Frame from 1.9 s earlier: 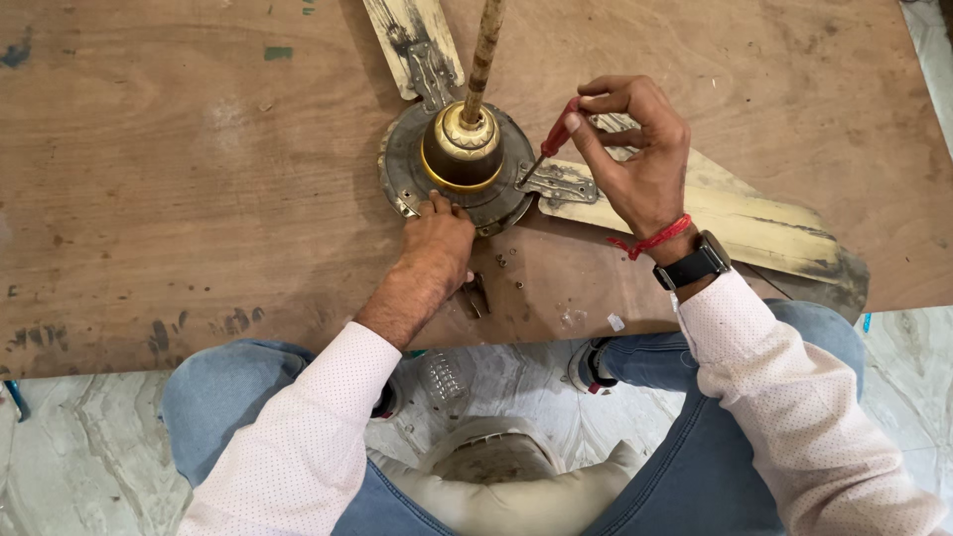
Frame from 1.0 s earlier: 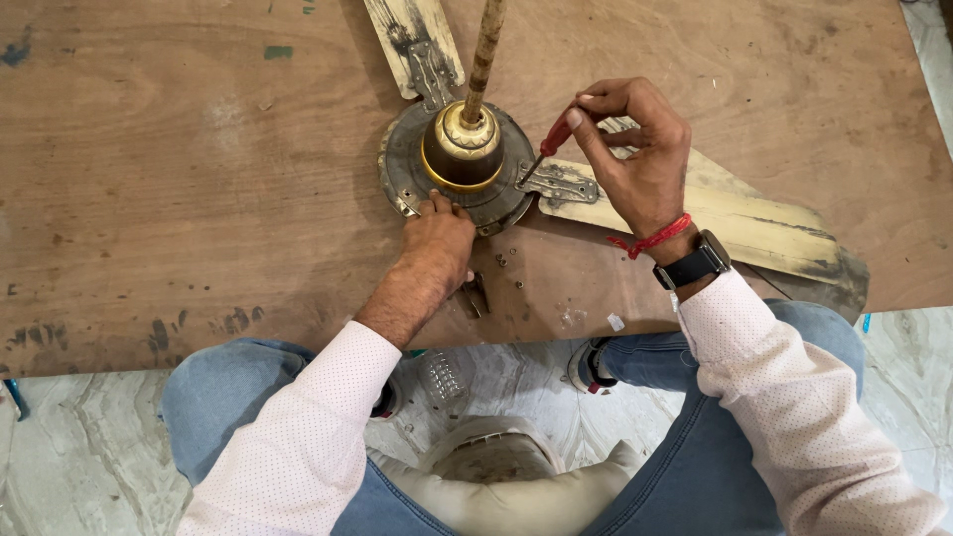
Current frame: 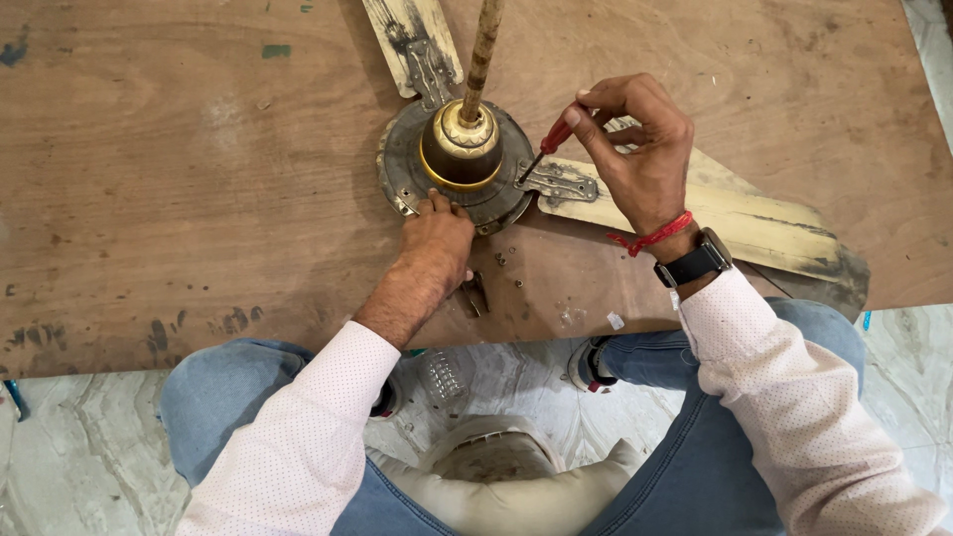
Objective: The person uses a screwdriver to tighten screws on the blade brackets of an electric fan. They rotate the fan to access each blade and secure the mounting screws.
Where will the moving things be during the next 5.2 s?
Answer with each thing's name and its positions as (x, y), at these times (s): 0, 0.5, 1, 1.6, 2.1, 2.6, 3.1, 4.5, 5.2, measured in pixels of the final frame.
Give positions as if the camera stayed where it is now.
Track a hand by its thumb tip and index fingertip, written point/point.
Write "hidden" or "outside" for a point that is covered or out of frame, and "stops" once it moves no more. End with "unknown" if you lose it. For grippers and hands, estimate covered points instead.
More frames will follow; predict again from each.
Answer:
right hand: (572, 113)/(580, 104) (574, 116)/(577, 102) (576, 115)/(581, 98) (573, 115)/(581, 102) (571, 114)/(581, 105) (571, 115)/(581, 107) (569, 114)/(580, 109) (570, 114)/(578, 106) (552, 133)/(558, 102)

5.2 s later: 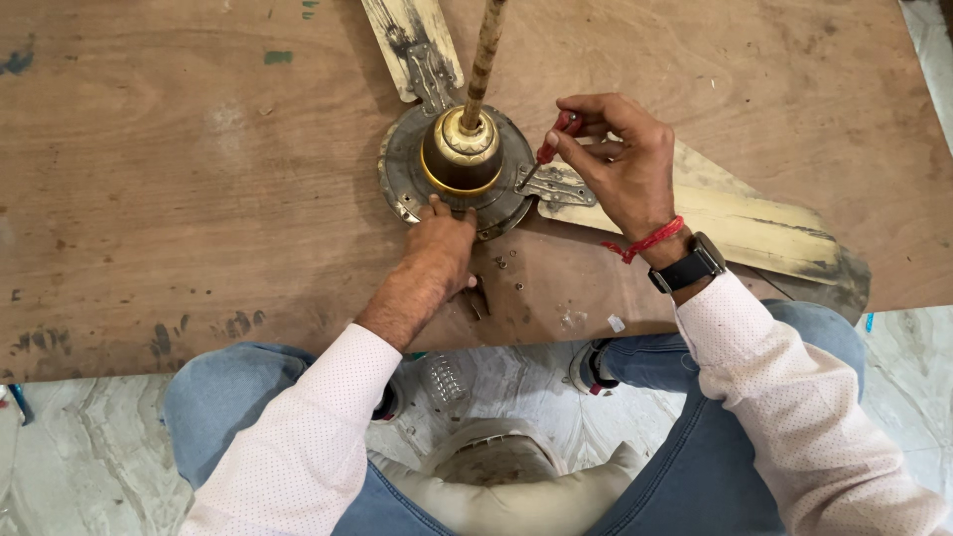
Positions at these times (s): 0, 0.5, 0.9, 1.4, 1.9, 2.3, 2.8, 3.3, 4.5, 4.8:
red-handled screwdriver: (548, 149) (554, 150) (568, 160) (587, 155) (588, 165) (598, 158) (598, 141) (601, 132) (597, 167) (608, 182)
ceiling fan with brass hub and rod: (459, 161) (461, 158) (461, 157) (465, 172) (466, 174) (468, 172) (465, 174) (462, 170) (462, 177) (464, 183)
left hand: (472, 288)/(467, 207) (477, 286)/(473, 214) (474, 253)/(472, 212) (465, 243)/(465, 233) (468, 246)/(467, 235) (471, 242)/(468, 237) (478, 240)/(468, 238) (481, 250)/(478, 223) (464, 286)/(482, 242) (465, 273)/(474, 246)
right hand: (554, 135)/(560, 104) (555, 137)/(566, 107) (577, 146)/(587, 119) (608, 139)/(621, 111) (603, 149)/(615, 120) (595, 148)/(613, 116) (577, 143)/(602, 127) (581, 137)/(601, 113) (627, 140)/(645, 117) (638, 149)/(652, 126)

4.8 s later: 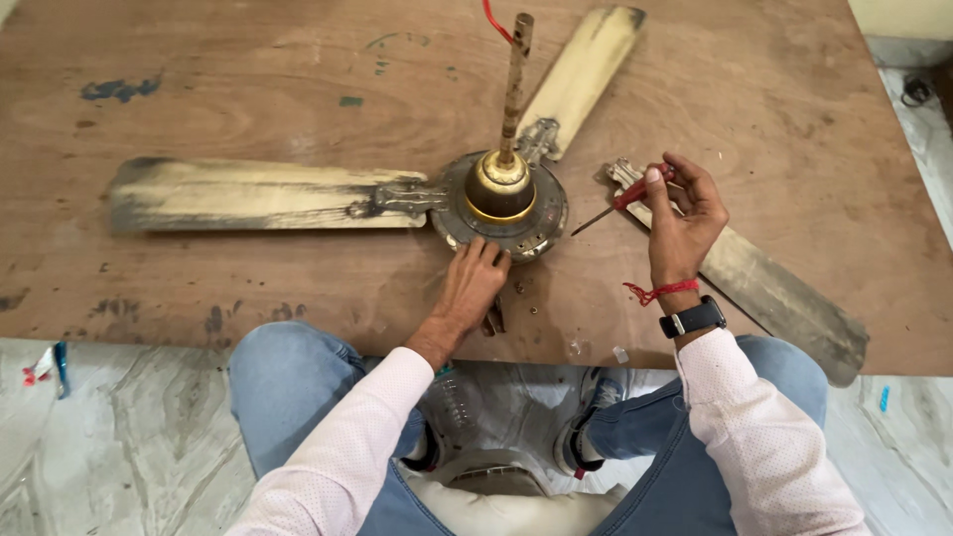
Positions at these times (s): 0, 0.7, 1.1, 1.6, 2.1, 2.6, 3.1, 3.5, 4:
red-handled screwdriver: (625, 198) (601, 203) (600, 213) (598, 263) (575, 231) (617, 175) (627, 180) (566, 202) (551, 209)
ceiling fan with brass hub and rod: (499, 195) (475, 184) (483, 180) (486, 178) (488, 164) (479, 166) (478, 174) (472, 179) (472, 181)
worn cream fan blade: (752, 280) (752, 280) (752, 280) (752, 280) (752, 280) (740, 260) (755, 273) (698, 284) (697, 289)
left hand: (491, 275)/(502, 252) (504, 251)/(504, 241) (502, 250)/(508, 233) (503, 247)/(514, 228) (496, 234)/(509, 216) (491, 247)/(504, 228) (490, 248)/(499, 241) (498, 249)/(500, 241) (502, 250)/(504, 242)
right hand: (653, 170)/(666, 153) (620, 177)/(629, 163) (612, 177)/(615, 163) (583, 204)/(574, 200) (549, 216)/(549, 206) (597, 173)/(609, 155) (595, 188)/(617, 168) (531, 211)/(549, 186) (524, 218)/(535, 194)

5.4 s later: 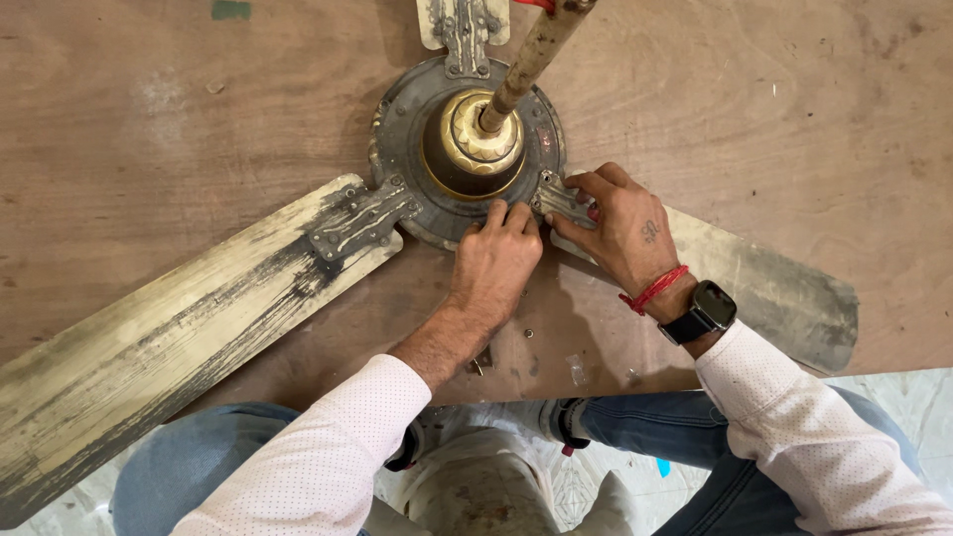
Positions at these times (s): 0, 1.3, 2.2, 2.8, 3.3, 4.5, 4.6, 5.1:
red-handled screwdriver: (594, 213) (592, 208) (593, 212) (595, 213) (553, 282) hidden hidden (580, 302)
worn cream fan blade: (722, 271) (718, 272) (723, 272) (732, 271) (703, 276) stops
left hand: (514, 249)/(517, 234) (511, 253)/(520, 229) (512, 251)/(519, 227) (512, 245)/(523, 212) (519, 243)/(522, 223) stops
right hand: (552, 220)/(569, 184) (552, 216)/(567, 182) (555, 218)/(567, 184) (554, 215)/(567, 183) (544, 292)/(546, 274) (528, 305)/(522, 298) (528, 304)/(522, 299) (541, 300)/(551, 293)

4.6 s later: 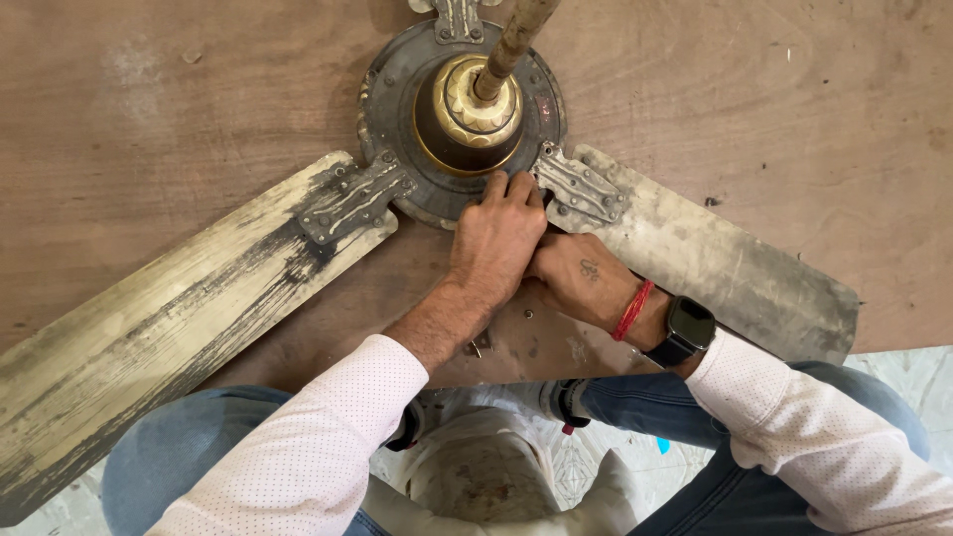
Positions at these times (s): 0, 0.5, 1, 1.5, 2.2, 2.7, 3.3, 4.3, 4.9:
red-handled screwdriver: hidden (581, 282) (581, 282) (581, 282) (581, 282) (581, 282) (581, 282) (553, 267) (624, 194)
left hand: (518, 221)/(521, 201) (519, 222)/(520, 203) (519, 220)/(522, 202) (519, 221)/(522, 204) (522, 219)/(523, 208) (523, 218)/(523, 205) (521, 220)/(531, 173) (526, 216)/(526, 184) (525, 216)/(527, 186)
right hand: (528, 284)/(522, 279) (541, 279)/(551, 272) (581, 157)/(562, 136) (564, 158)/(559, 138) (560, 158)/(553, 144) (558, 158)/(554, 144) (559, 162)/(559, 146) (548, 280)/(546, 264) (624, 197)/(617, 108)

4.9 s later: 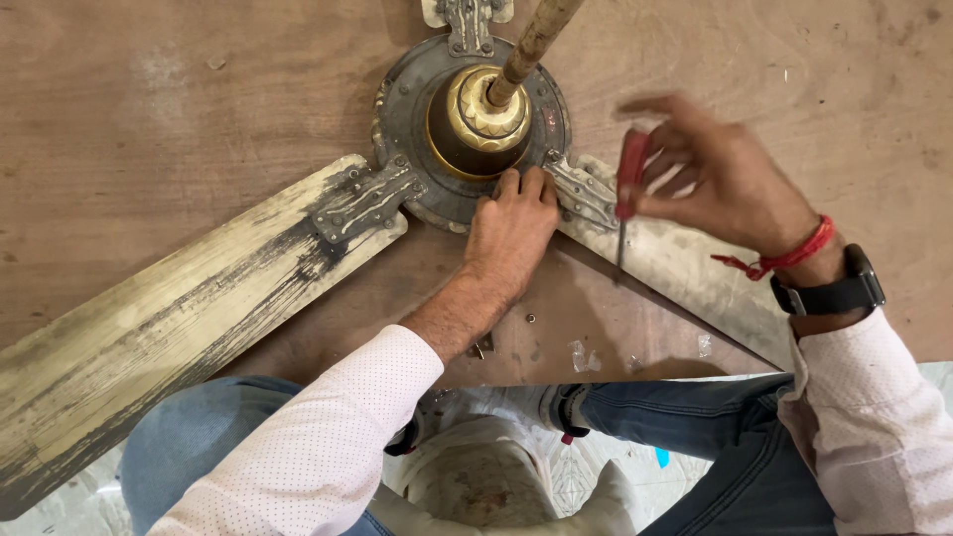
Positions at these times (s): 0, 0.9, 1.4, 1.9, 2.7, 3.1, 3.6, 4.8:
red-handled screwdriver: (627, 194) (626, 114) (623, 116) (622, 116) (615, 122) (606, 133) (608, 133) (599, 146)
right hand: (628, 196)/(621, 111) (630, 110)/(700, 60) (629, 111)/(695, 63) (625, 111)/(693, 63) (630, 121)/(676, 78) (617, 130)/(657, 104) (619, 134)/(660, 109) (610, 151)/(646, 125)

